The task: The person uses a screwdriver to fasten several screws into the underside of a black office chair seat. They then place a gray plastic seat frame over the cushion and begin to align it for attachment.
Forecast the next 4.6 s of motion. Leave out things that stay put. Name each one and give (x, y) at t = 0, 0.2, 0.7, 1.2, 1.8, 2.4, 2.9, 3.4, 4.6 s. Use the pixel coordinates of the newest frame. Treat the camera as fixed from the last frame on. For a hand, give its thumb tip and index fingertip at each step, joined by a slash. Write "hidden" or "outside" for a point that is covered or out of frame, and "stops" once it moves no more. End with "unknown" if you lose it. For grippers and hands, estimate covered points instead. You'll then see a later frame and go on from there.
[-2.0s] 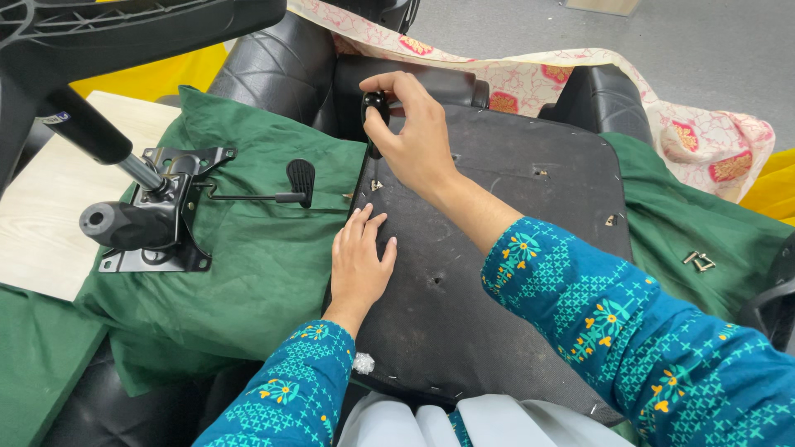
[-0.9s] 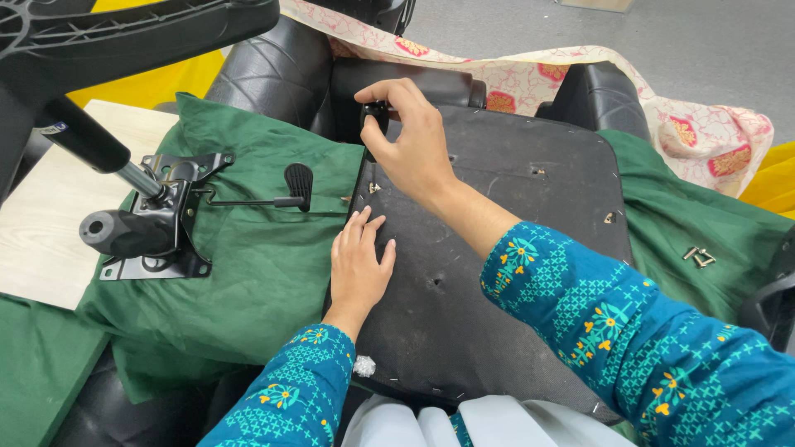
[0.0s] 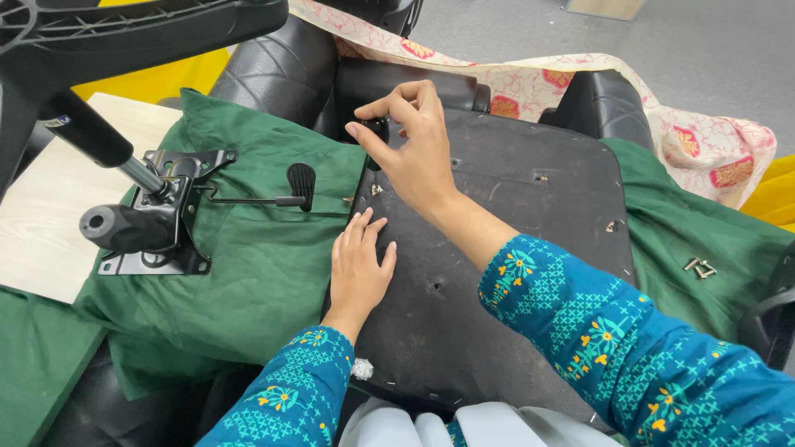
black-handled screwdriver: (375, 139) (375, 139) (373, 144) (375, 145) (371, 145) (376, 145) (378, 141) (399, 156) (451, 221)
left hand: (392, 245)/(381, 219) (391, 244)/(381, 220) (392, 245)/(381, 221) (392, 244)/(381, 219) (392, 245)/(382, 221) (392, 245)/(382, 221) (390, 241)/(377, 215) (372, 204)/(366, 174) (360, 195)/(357, 189)
right hand: (354, 130)/(364, 116) (364, 125)/(365, 108) (361, 130)/(359, 115) (358, 131)/(365, 118) (355, 133)/(353, 112) (358, 127)/(368, 109) (358, 133)/(368, 112) (401, 149)/(414, 121) (454, 248)/(456, 231)

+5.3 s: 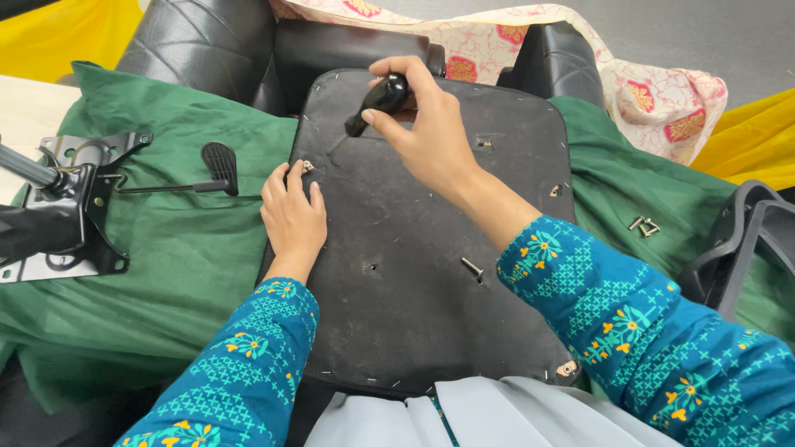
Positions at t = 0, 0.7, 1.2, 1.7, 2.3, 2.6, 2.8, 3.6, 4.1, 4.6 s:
black-handled screwdriver: (361, 118) (326, 123) (317, 110) (318, 110) (314, 107) (310, 97) (306, 94) (304, 99) stops
right hand: (368, 120)/(379, 80) (322, 123)/(320, 75) (308, 113)/(302, 54) (303, 125)/(293, 63) (301, 122)/(290, 56) (287, 109)/(284, 49) (284, 103)/(282, 53) (283, 102)/(271, 75) (276, 100)/(265, 73) (272, 102)/(263, 74)

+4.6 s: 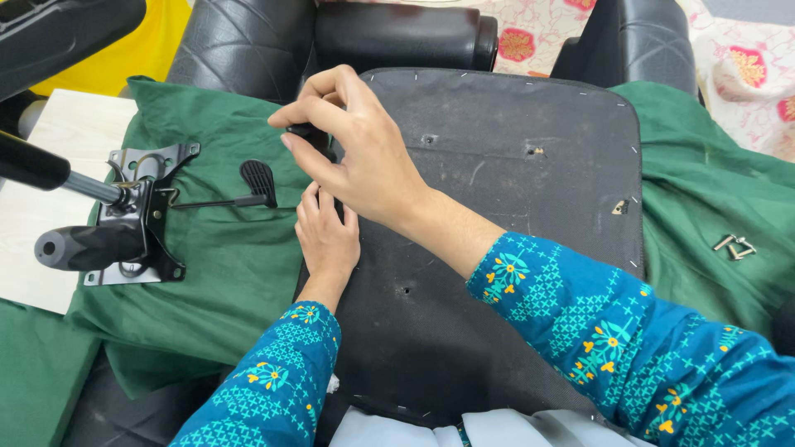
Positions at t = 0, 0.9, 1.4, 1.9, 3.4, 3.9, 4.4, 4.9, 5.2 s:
black-handled screwdriver: (316, 139) (305, 137) (312, 135) (306, 126) (312, 130) (309, 129) (300, 128) stops
right hand: (289, 140)/(278, 116) (287, 142)/(281, 110) (296, 142)/(289, 106) (291, 136)/(284, 92) (290, 126)/(284, 99) (288, 149)/(275, 80) (292, 140)/(269, 84) (284, 145)/(278, 110) (285, 139)/(269, 107)

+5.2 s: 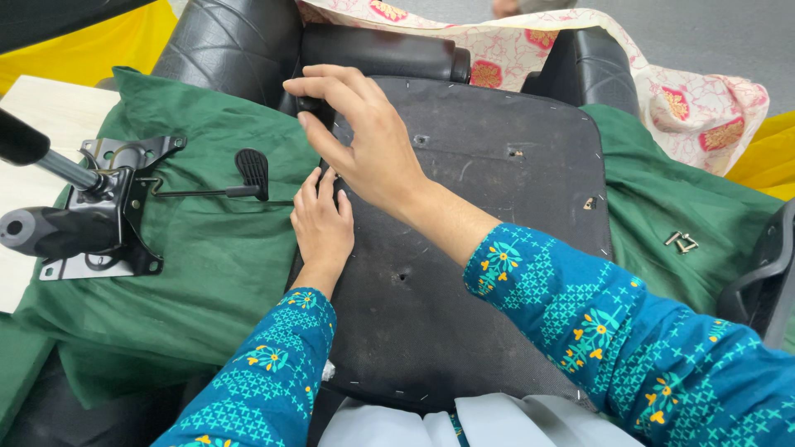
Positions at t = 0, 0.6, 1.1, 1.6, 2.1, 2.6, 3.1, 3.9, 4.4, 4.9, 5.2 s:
black-handled screwdriver: (318, 117) (321, 121) (322, 114) (324, 110) (320, 109) (399, 154) (421, 201) (413, 217) (413, 217) (411, 220) (407, 221)
left hand: (343, 194)/(330, 170) (345, 195)/(330, 166) (343, 194)/(323, 164) (342, 194)/(327, 169) (341, 191)/(327, 168) (340, 184)/(342, 154) (336, 177)/(345, 171) (350, 174)/(324, 169) (342, 177)/(332, 174) (338, 182)/(338, 174) (341, 180)/(325, 184)
right hand: (304, 121)/(293, 88) (303, 123)/(298, 90) (313, 110)/(297, 75) (316, 107)/(301, 75) (316, 112)/(292, 75) (411, 138)/(434, 131) (440, 222)/(459, 218) (428, 252)/(439, 247) (428, 251)/(440, 248) (426, 254)/(439, 251) (424, 257)/(438, 252)

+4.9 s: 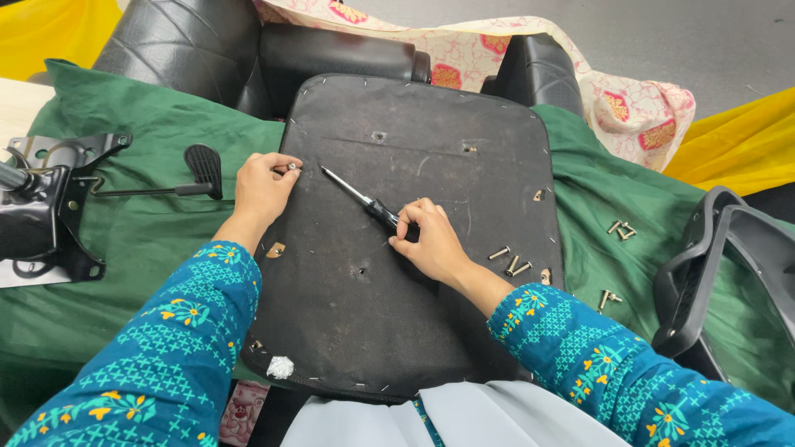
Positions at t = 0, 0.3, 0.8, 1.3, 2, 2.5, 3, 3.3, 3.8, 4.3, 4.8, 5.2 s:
left hand: (297, 171)/(297, 163) (300, 169)/(283, 174) (293, 169)/(288, 169) (296, 172)/(292, 167) (296, 170)/(285, 160) (297, 168)/(280, 176) (295, 170)/(283, 175) (299, 174)/(283, 168) (296, 171)/(281, 180) (294, 177)/(289, 168) (298, 168)/(279, 177) (291, 176)/(287, 170)

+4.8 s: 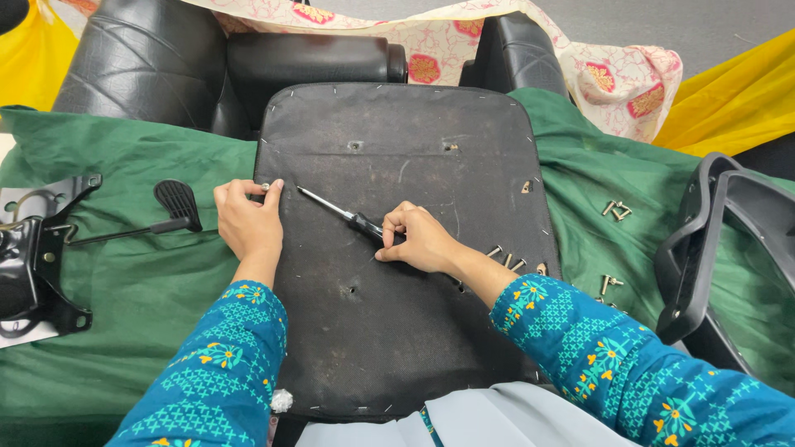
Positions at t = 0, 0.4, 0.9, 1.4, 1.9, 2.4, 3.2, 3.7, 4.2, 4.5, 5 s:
black-handled screwdriver: (354, 220) (354, 221) (355, 221) (354, 218) (354, 219) (354, 218) (353, 218) (354, 218) (355, 218) (357, 214) (385, 207)
silver screw: (266, 187) (269, 189) (265, 184) (266, 185) (265, 185) (269, 185) (263, 180) (259, 182) (265, 179) (287, 188) (361, 222)
left hand: (280, 184)/(262, 195) (273, 193)/(269, 188) (274, 186)/(261, 195) (278, 186)/(268, 189) (276, 187)/(265, 191) (283, 185)/(269, 191) (273, 184)/(260, 193) (274, 184)/(262, 192) (277, 179)/(268, 191) (295, 188)/(285, 196) (368, 226)/(354, 230)

